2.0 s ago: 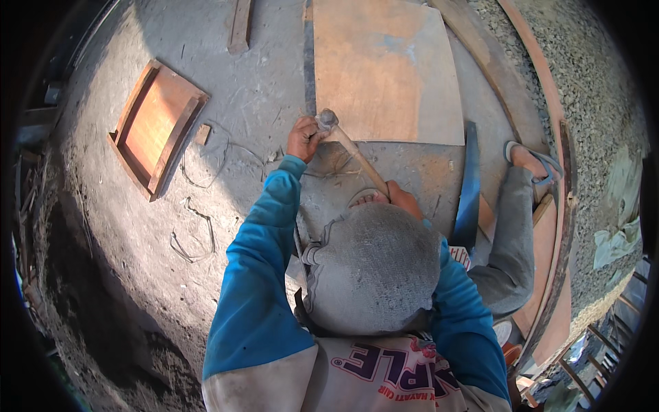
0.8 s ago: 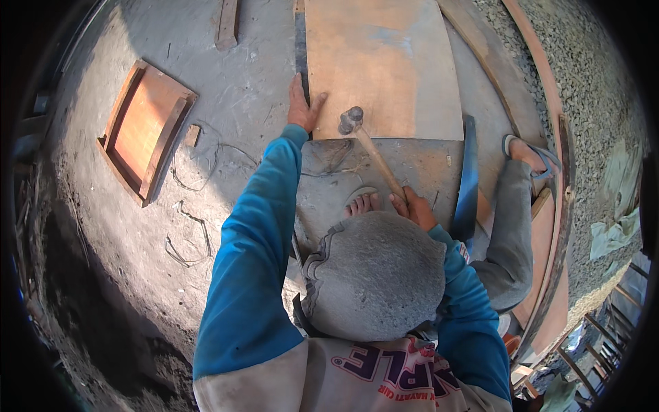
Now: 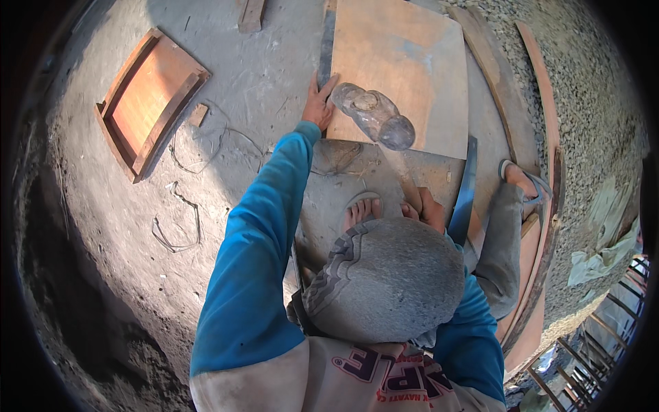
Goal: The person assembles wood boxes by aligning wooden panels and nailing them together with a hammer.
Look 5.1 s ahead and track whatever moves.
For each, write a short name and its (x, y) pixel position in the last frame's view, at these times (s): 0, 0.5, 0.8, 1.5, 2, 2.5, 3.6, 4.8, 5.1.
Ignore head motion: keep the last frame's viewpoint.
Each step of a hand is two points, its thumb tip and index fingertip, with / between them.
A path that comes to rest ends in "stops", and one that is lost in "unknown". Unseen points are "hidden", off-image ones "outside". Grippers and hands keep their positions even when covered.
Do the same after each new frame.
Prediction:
wooden-handled hammer: (393, 154) (421, 156) (384, 142) (391, 165) (411, 199) (422, 217) (421, 227) stops
plywood panel with dark battens: (396, 77) (401, 69) (403, 73) (403, 72) (390, 73) (372, 57) (384, 61) (386, 61) (379, 59)
metal nail: hidden hidden hidden hidden hidden hidden hidden (510, 269) (443, 239)
left hand: (344, 92)/(342, 76) (344, 92)/(329, 68) (344, 90)/(325, 68) (340, 89)/(323, 70) (331, 88)/(319, 70) (320, 81)/(312, 64) (320, 114)/(311, 96) (309, 122)/(332, 105) (305, 115)/(325, 98)
right hand: (401, 203)/(408, 195) (401, 196)/(406, 194) (393, 190)/(400, 191) (389, 194)/(398, 194) (407, 236)/(415, 236) (425, 250)/(431, 241) (445, 329)/(447, 329) (511, 270)/(507, 263) (443, 242)/(440, 235)

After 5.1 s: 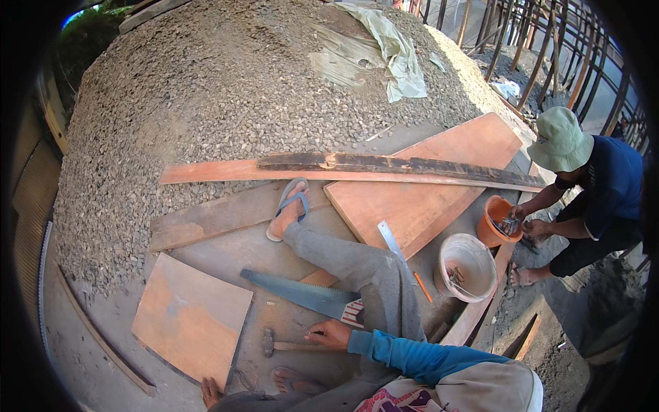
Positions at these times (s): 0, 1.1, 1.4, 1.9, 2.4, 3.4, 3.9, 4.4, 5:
wooden-handled hammer: (295, 347) (295, 340) (297, 343) (256, 354) (240, 361) (228, 363) (235, 351) (232, 361) (230, 365)
plywood panel with dark battens: (191, 319) (199, 313) (199, 313) (201, 316) (204, 313) (203, 307) stops
metal nail: (308, 334) (243, 363) (217, 377) (226, 368) (227, 370) (225, 366) hidden hidden hidden
left hand: (221, 390)/(208, 377) (249, 358)/(249, 354) (220, 369)/(219, 369) (228, 363)/(226, 363) (227, 363)/(226, 363) (227, 366)/(220, 362) (216, 367)/(205, 367) unknown
right hand: (306, 337)/(306, 333) (318, 354)/(312, 337) (319, 352)/(319, 340) (279, 367)/(283, 360) (263, 370)/(267, 363) (253, 371)/(254, 362) (261, 357)/(261, 349) (258, 363)/(258, 355) (254, 367)/(255, 359)

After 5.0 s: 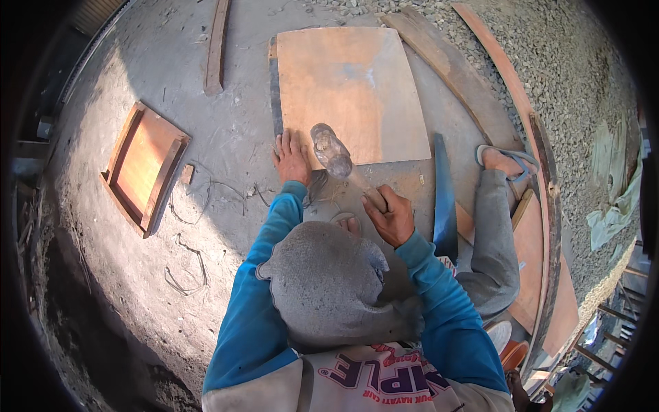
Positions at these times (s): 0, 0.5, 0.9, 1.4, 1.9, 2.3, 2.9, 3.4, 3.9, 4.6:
wooden-handled hammer: (353, 175) (347, 184) (351, 174) (365, 197) (354, 177) (381, 215) (394, 248) stops
plywood panel with dark battens: (348, 95) (346, 93) (345, 91) (346, 91) (346, 92) (342, 92) (325, 77) (321, 73) (316, 79) (353, 99)
right hand: (366, 204)/(376, 200) (362, 206)/(367, 200) (367, 207)/(372, 206) (368, 222)/(374, 219) (362, 200)/(368, 197) (379, 239)/(384, 239) (452, 253)/(453, 244) (463, 340)/(464, 342) (459, 332)/(458, 333) (496, 285)/(496, 284)

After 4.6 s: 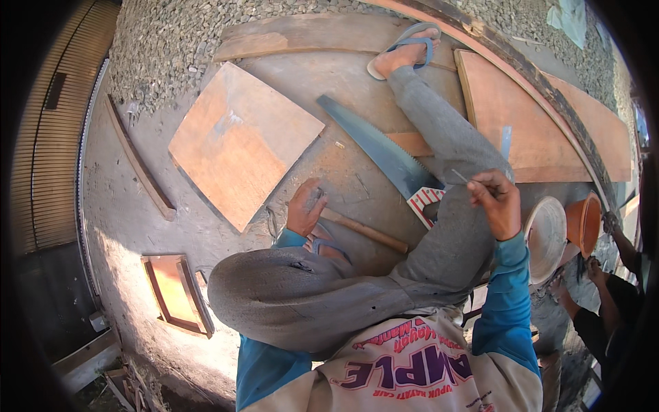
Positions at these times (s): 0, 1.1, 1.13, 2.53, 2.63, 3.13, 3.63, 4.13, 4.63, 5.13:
wooden-handled hammer: (355, 226) (335, 205) (335, 202) (302, 161) (294, 156) (309, 151) (309, 162) (318, 165) (331, 166) (351, 179)
metal nail: (460, 176) (288, 153) (288, 153) (268, 150) stops
left hand: (324, 200)/(316, 182) (298, 147)/(296, 146) (298, 147)/(296, 146) (269, 150)/(267, 141) (271, 149)/(270, 141) (271, 145)/(271, 138) (274, 146)/(274, 139) stops
right hand: (474, 187)/(476, 185) (358, 229)/(369, 223) (357, 226)/(367, 222) (331, 181)/(344, 177) (329, 181)/(343, 178) (343, 177)/(353, 173) (346, 181)/(354, 176) (352, 183)/(361, 181) (349, 202)/(358, 198) (373, 208)/(381, 204)

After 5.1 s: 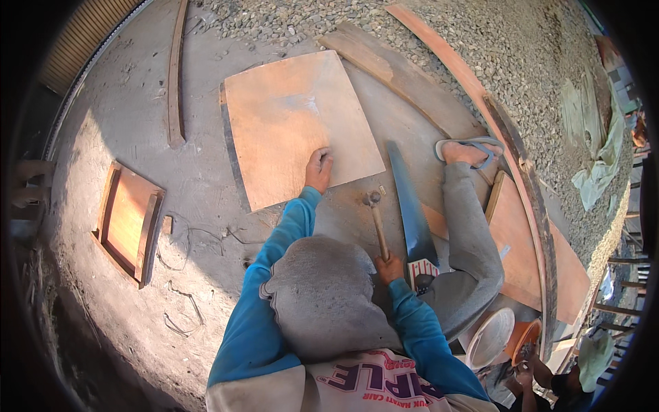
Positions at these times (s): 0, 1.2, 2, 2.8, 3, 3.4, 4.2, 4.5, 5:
wooden-handled hammer: (378, 224) (362, 234) (360, 239) stops
plywood panel with dark battens: (299, 129) (306, 118) (362, 96) (368, 92) (371, 108) (351, 122) (347, 94) (354, 96) (344, 95)
left hand: (329, 158)/(330, 151) (253, 166)/(262, 162) (382, 72)/(370, 58) (383, 61)/(383, 74) (419, 80)/(408, 87) (403, 83)/(389, 86) (411, 105)/(418, 57) (400, 94)/(407, 55) (382, 87)/(385, 40)
right hand: (377, 256)/(382, 255) (366, 262)/(377, 252) (363, 251)/(373, 244) (374, 243)/(379, 242) (374, 239)/(379, 237) (376, 229)/(375, 229) (364, 249)/(368, 248) (371, 251)/(373, 246) (480, 270)/(479, 261)

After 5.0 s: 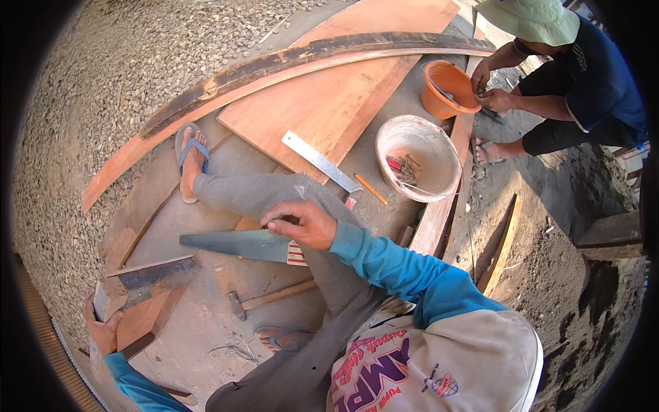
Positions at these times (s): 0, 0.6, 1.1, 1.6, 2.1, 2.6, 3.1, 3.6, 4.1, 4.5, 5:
plywood panel with dark battens: (142, 304) (147, 300) (144, 300) (141, 304) (142, 304) (142, 301) (131, 273) (129, 308) (124, 324) stops
orange bucket of nails: (450, 90) (455, 89) (451, 105) (448, 110) stops
bunch of long nails: hidden hidden hidden hidden hidden (448, 106) (443, 98) (201, 192) (160, 255) (246, 268) (248, 271)
left hand: (122, 313)/(96, 291) (121, 314)/(97, 287) (114, 313)/(87, 295) (111, 324)/(81, 321) (112, 320)/(82, 298) (111, 312)/(85, 295) (119, 287)/(94, 268) (127, 294)/(99, 278) (125, 295)/(98, 279) (123, 300)/(94, 288) (110, 310)/(84, 298)
right hand: (277, 224)/(270, 219) (454, 105)/(456, 95) (448, 133)/(443, 122) (433, 118)/(429, 112) (433, 125)/(435, 118) (442, 105)/(442, 109) (442, 85)/(434, 86) (198, 164)/(187, 169) (155, 244)/(152, 243) (242, 265)/(241, 265) (242, 267)/(242, 266)

